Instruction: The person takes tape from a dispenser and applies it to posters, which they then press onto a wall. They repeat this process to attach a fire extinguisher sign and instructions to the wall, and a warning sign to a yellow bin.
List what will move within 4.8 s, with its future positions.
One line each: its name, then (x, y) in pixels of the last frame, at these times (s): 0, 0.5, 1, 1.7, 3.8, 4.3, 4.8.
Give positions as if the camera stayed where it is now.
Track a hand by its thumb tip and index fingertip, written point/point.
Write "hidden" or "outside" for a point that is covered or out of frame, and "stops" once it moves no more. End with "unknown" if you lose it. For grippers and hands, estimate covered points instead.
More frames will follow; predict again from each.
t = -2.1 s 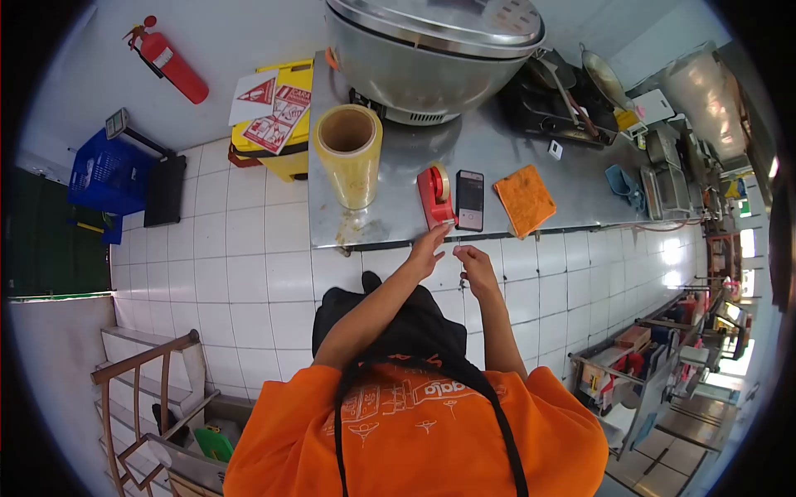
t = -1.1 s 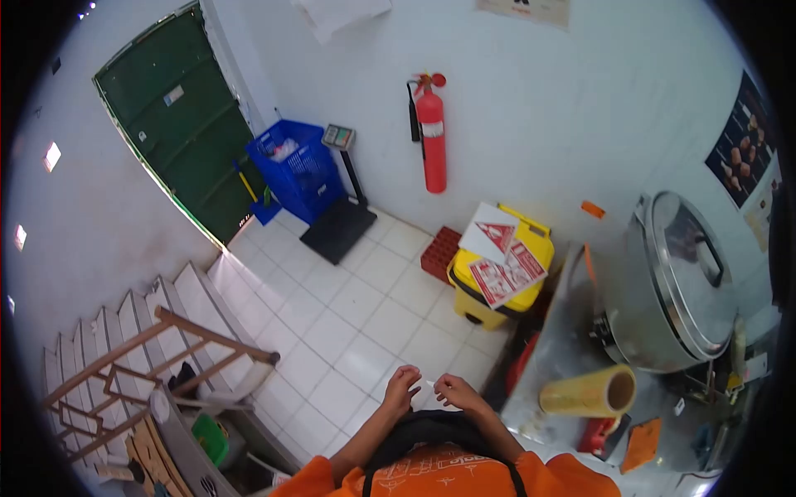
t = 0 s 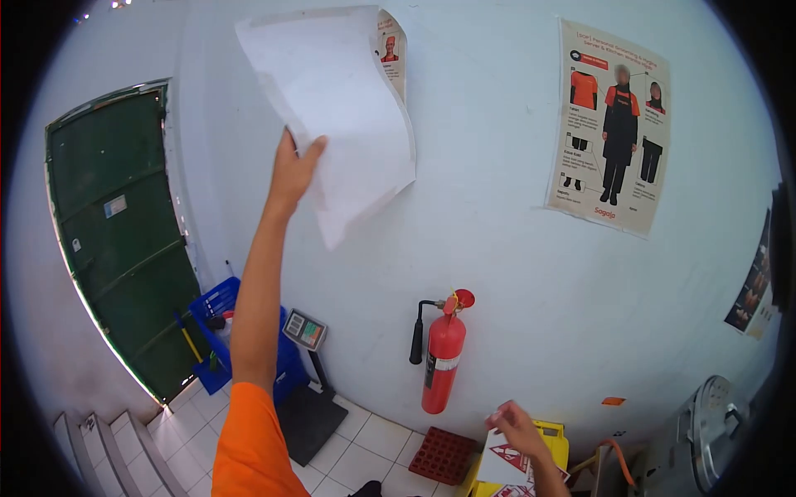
male uniform guide poster: (333, 112) (473, 96) (485, 102) (485, 104) hidden (557, 185) (557, 185)
clear tape strip: (493, 420) (545, 277) (563, 182) (549, 33) hidden hidden hidden
left hand: (326, 134)/(310, 117) (540, 115)/(520, 79) (552, 107)/(538, 90) (543, 65)/(533, 35) unknown
right hand: (495, 414)/(497, 414) (545, 270)/(548, 280) (561, 178)/(580, 186) (550, 22)/(560, 27) unknown

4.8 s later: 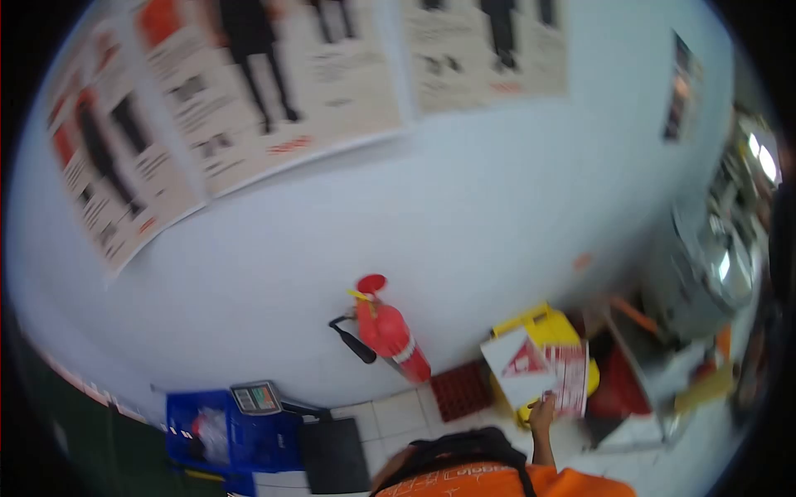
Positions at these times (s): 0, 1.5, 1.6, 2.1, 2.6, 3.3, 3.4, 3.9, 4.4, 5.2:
red tape dispenser: hidden (706, 374) (706, 373) (703, 401) (691, 410) stops
yellow cling film roll: (704, 390) (704, 390) (704, 390) (710, 374) (707, 354) stops
clear tape strip: hidden hidden hidden hidden hidden (681, 441) (674, 445) (639, 419) (470, 144) (413, 102)
left hand: (400, 436)/(407, 440) (528, 464)/(513, 461) (538, 461)/(527, 457) (698, 408)/(698, 386) (696, 384)/(695, 361) (688, 427)/(684, 431) (680, 433)/(676, 436) (636, 410)/(635, 407) (428, 127)/(410, 126) (404, 70)/(397, 63)
right hand: (536, 393)/(537, 390) (710, 383)/(722, 370) (709, 385)/(722, 374) (698, 411)/(708, 410) (699, 416)/(692, 420) (683, 446)/(678, 451) (677, 451)/(672, 454) (639, 432)/(638, 435) (495, 149)/(498, 153) (410, 124)/(403, 135)

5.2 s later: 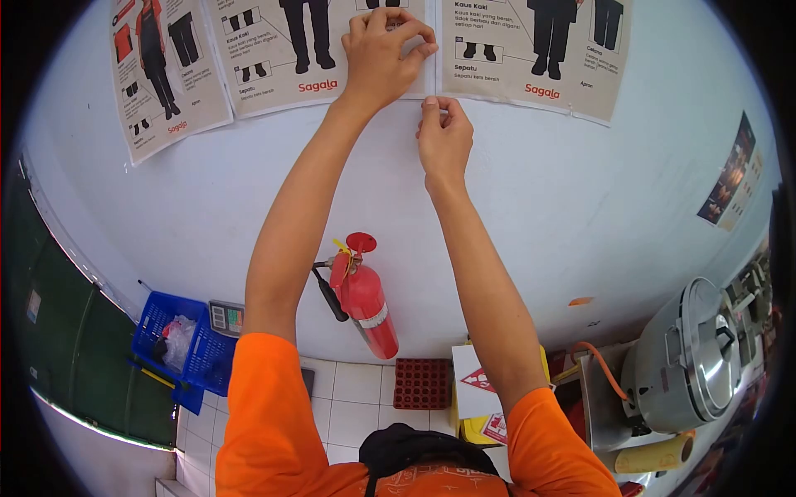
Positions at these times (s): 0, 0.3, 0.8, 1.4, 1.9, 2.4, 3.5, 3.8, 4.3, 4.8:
clear tape strip: hidden hidden hidden hidden hidden hidden outside outside (537, 401) (362, 108)
left hand: (435, 44)/(431, 37) (438, 45)/(434, 39) (432, 43)/(424, 22) (434, 35)/(427, 22) (428, 37)/(420, 15) (490, 197)/(462, 154) outside outside (468, 367)/(461, 361) (318, 99)/(311, 102)
right hand: (430, 97)/(423, 107) (432, 97)/(426, 107) (432, 114)/(440, 146) (434, 149)/(433, 104) (479, 333)/(479, 327) outside outside outside (567, 383)/(572, 380) (434, 95)/(445, 95)

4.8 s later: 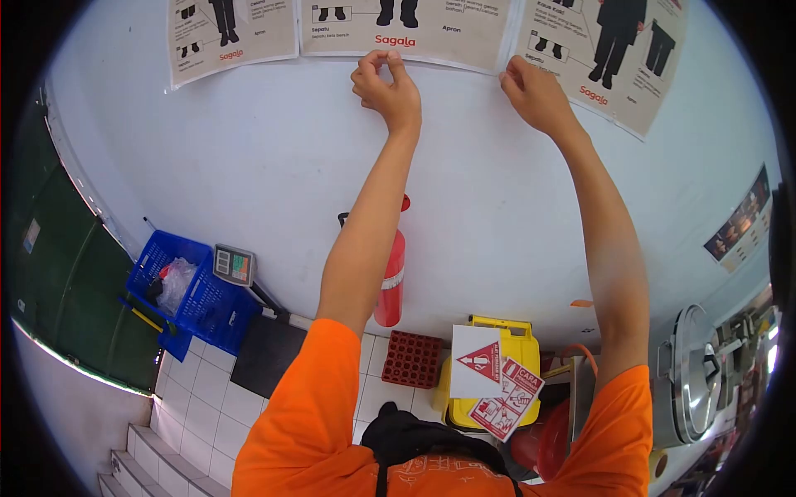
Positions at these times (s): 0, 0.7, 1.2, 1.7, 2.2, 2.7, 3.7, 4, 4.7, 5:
left hand: (397, 51)/(387, 54) (394, 56)/(376, 55) (459, 86)/(434, 58) (495, 108)/(472, 64) (461, 115)/(457, 70) (397, 99)/(384, 55) unknown
right hand: (505, 75)/(513, 77) (500, 69)/(520, 76) (507, 75)/(534, 84) (509, 76)/(533, 86) (473, 97)/(461, 65) (481, 121)/(500, 84) unknown

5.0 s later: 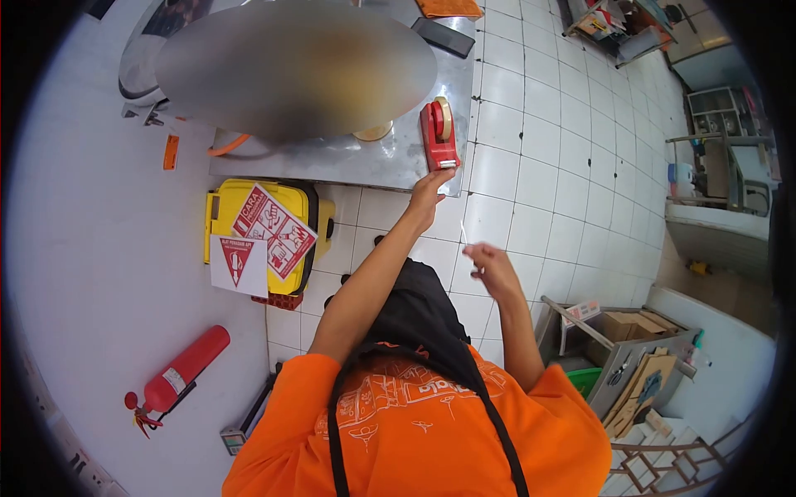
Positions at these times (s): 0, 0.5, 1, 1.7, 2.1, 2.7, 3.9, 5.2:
clear tape strip: (461, 217) (456, 228) (274, 339) outside outside outside stops
left hand: (448, 167)/(453, 168) (453, 167)/(451, 171) (228, 333)/(230, 325) outside outside outside outside outside
right hand: (468, 246)/(465, 251) (459, 267)/(458, 272) (313, 349)/(318, 346) outside outside outside outside/(127, 495) (151, 464)/(152, 456)

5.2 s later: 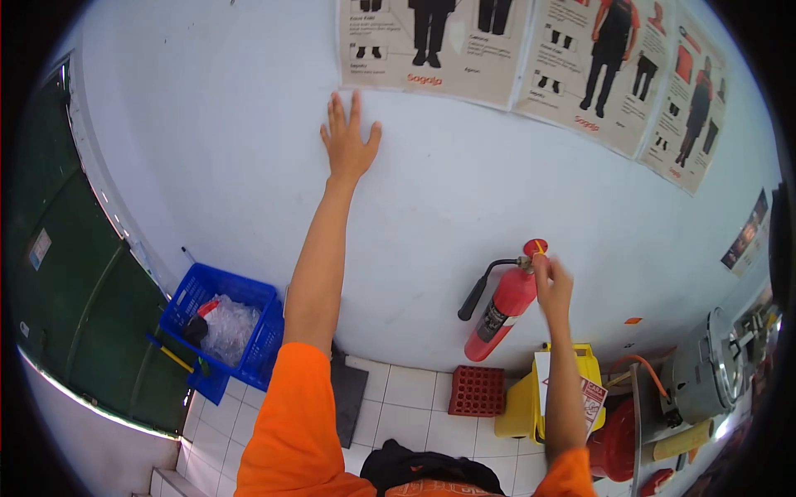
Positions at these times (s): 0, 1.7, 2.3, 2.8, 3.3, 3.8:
clear tape strip: hidden hidden (654, 495) outside (603, 426) (579, 35)
left hand: (378, 122)/(359, 90) (563, 478)/(554, 474) (662, 484)/(649, 494) (647, 492)/(643, 492) (621, 391)/(620, 384) outside
right hand: (539, 257)/(541, 266) (661, 488)/(660, 487) (657, 496)/outside outside (589, 460)/(582, 461) (572, 95)/(565, 104)

